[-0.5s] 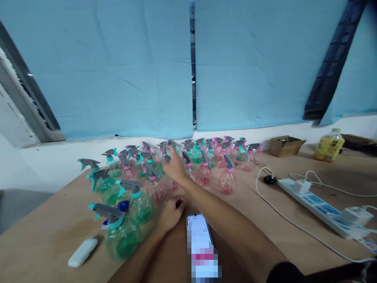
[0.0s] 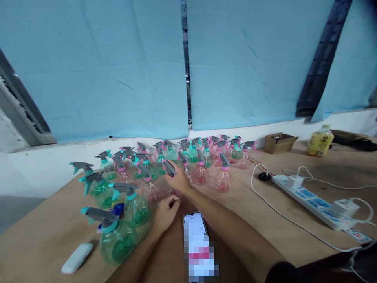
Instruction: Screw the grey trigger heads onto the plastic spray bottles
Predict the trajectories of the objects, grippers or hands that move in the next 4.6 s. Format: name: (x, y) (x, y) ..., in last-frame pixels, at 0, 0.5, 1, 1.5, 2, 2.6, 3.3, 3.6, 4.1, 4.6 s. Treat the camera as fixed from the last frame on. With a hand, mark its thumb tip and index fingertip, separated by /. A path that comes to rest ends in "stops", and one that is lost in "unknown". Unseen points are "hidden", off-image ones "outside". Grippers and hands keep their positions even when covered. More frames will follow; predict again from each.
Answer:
pink spray bottle with grey trigger: (174, 182) (191, 188) (193, 187) (193, 188) (193, 187) (188, 185) (167, 177) stops
pink spray bottle with grey trigger: (185, 167) (185, 167) (185, 167) (185, 167) (185, 167) (185, 167) (185, 167) (185, 170) (185, 173) (189, 181)
right hand: (167, 173)/(164, 163) (184, 178)/(181, 178) (187, 178)/(180, 176) (187, 179)/(182, 178) (187, 179)/(180, 177) (185, 176)/(180, 170) (159, 174)/(166, 156) (169, 160)/(175, 144) (181, 165)/(182, 158) (184, 173)/(178, 170)

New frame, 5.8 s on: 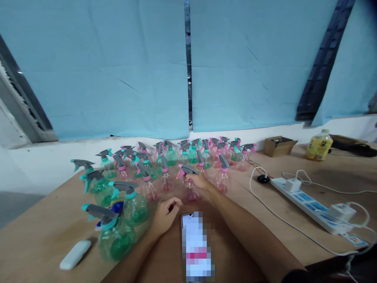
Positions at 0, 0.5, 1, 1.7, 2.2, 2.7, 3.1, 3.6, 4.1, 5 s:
pink spray bottle with grey trigger: (190, 186) (191, 186) (186, 174) (184, 172) stops
pink spray bottle with grey trigger: (201, 166) (201, 166) (201, 166) (201, 166) (201, 166) (204, 175) (198, 187) (194, 188) (194, 188) (197, 182)
right hand: (187, 178)/(182, 178) (185, 178)/(181, 177) (181, 165)/(185, 156) (179, 162)/(181, 157) (192, 151)/(191, 142) (199, 167)/(198, 160) (190, 179)/(186, 178) (189, 181)/(185, 179) (187, 182)/(183, 179) (192, 174)/(191, 171)

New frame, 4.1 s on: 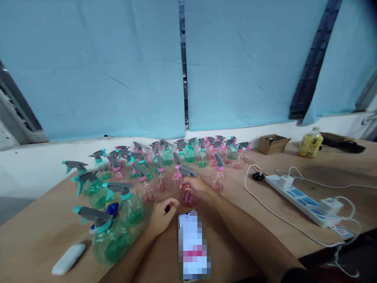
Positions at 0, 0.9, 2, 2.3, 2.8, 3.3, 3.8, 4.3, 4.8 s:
pink spray bottle with grey trigger: (188, 188) (192, 181) (196, 159) stops
pink spray bottle with grey trigger: (219, 175) (219, 175) (219, 175) (219, 175) (219, 178) (196, 189) stops
right hand: (183, 181)/(179, 178) (188, 173)/(187, 171) (194, 169)/(203, 155) (212, 167)/(218, 154) (214, 167)/(214, 160) (189, 181)/(186, 179) stops

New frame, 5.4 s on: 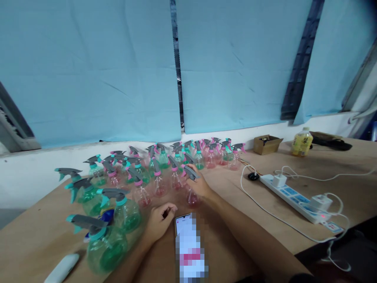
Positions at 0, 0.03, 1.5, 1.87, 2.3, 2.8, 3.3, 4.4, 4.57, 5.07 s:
pink spray bottle with grey trigger: (193, 188) (194, 188) (210, 172) stops
green spray bottle with grey trigger: (104, 244) (104, 244) (104, 244) (104, 244) (128, 230) (152, 216) (176, 189) (189, 190) stops
left hand: (174, 208)/(177, 213) (174, 208)/(176, 213) (179, 230)/(183, 226) unknown
right hand: (188, 179)/(186, 168) (189, 179)/(188, 167) (194, 185)/(192, 185) (193, 187)/(190, 187) (186, 193)/(183, 195) (180, 199)/(177, 190) (168, 180)/(164, 175) (184, 181)/(177, 179) stops

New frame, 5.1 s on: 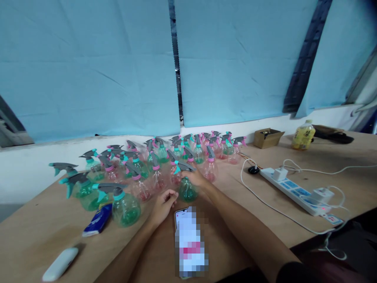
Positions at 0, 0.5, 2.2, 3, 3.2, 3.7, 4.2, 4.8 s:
green spray bottle with grey trigger: (187, 184) (187, 182) (223, 177) stops
green spray bottle with grey trigger: (124, 205) (124, 205) (166, 196) (187, 185) stops
left hand: (179, 193)/(177, 200) (177, 194)/(176, 200) (163, 209)/(160, 189) (177, 196)/(177, 192) (175, 195)/(176, 193) (172, 196)/(174, 197) (172, 197)/(174, 200) (172, 198)/(174, 200)
right hand: (182, 175)/(175, 172) (183, 173)/(180, 171) (179, 196)/(174, 178) (179, 174)/(181, 173) (177, 178)/(172, 173) (180, 177)/(173, 173) stops

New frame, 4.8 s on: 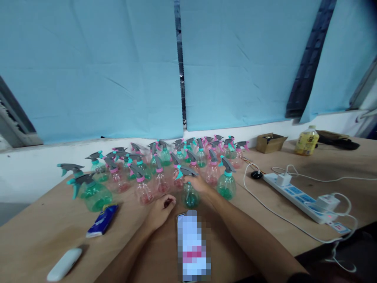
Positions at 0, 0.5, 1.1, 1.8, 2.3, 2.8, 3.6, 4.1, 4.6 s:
pink spray bottle with grey trigger: (143, 186) (143, 186) (143, 186) (143, 186) (143, 186) (143, 186) (174, 176) (182, 190) (183, 192)
green spray bottle with grey trigger: (190, 189) (190, 188) (191, 182) (127, 209) (123, 213) stops
left hand: (175, 201)/(177, 204) (175, 201)/(177, 204) (170, 198)/(172, 198) unknown
right hand: (185, 180)/(177, 176) (185, 178)/(183, 171) (187, 172)/(186, 168) (117, 196)/(118, 192) (113, 205)/(118, 199) (133, 182)/(127, 174) (165, 158)/(169, 148) (171, 175)/(171, 170) (174, 183)/(169, 181)

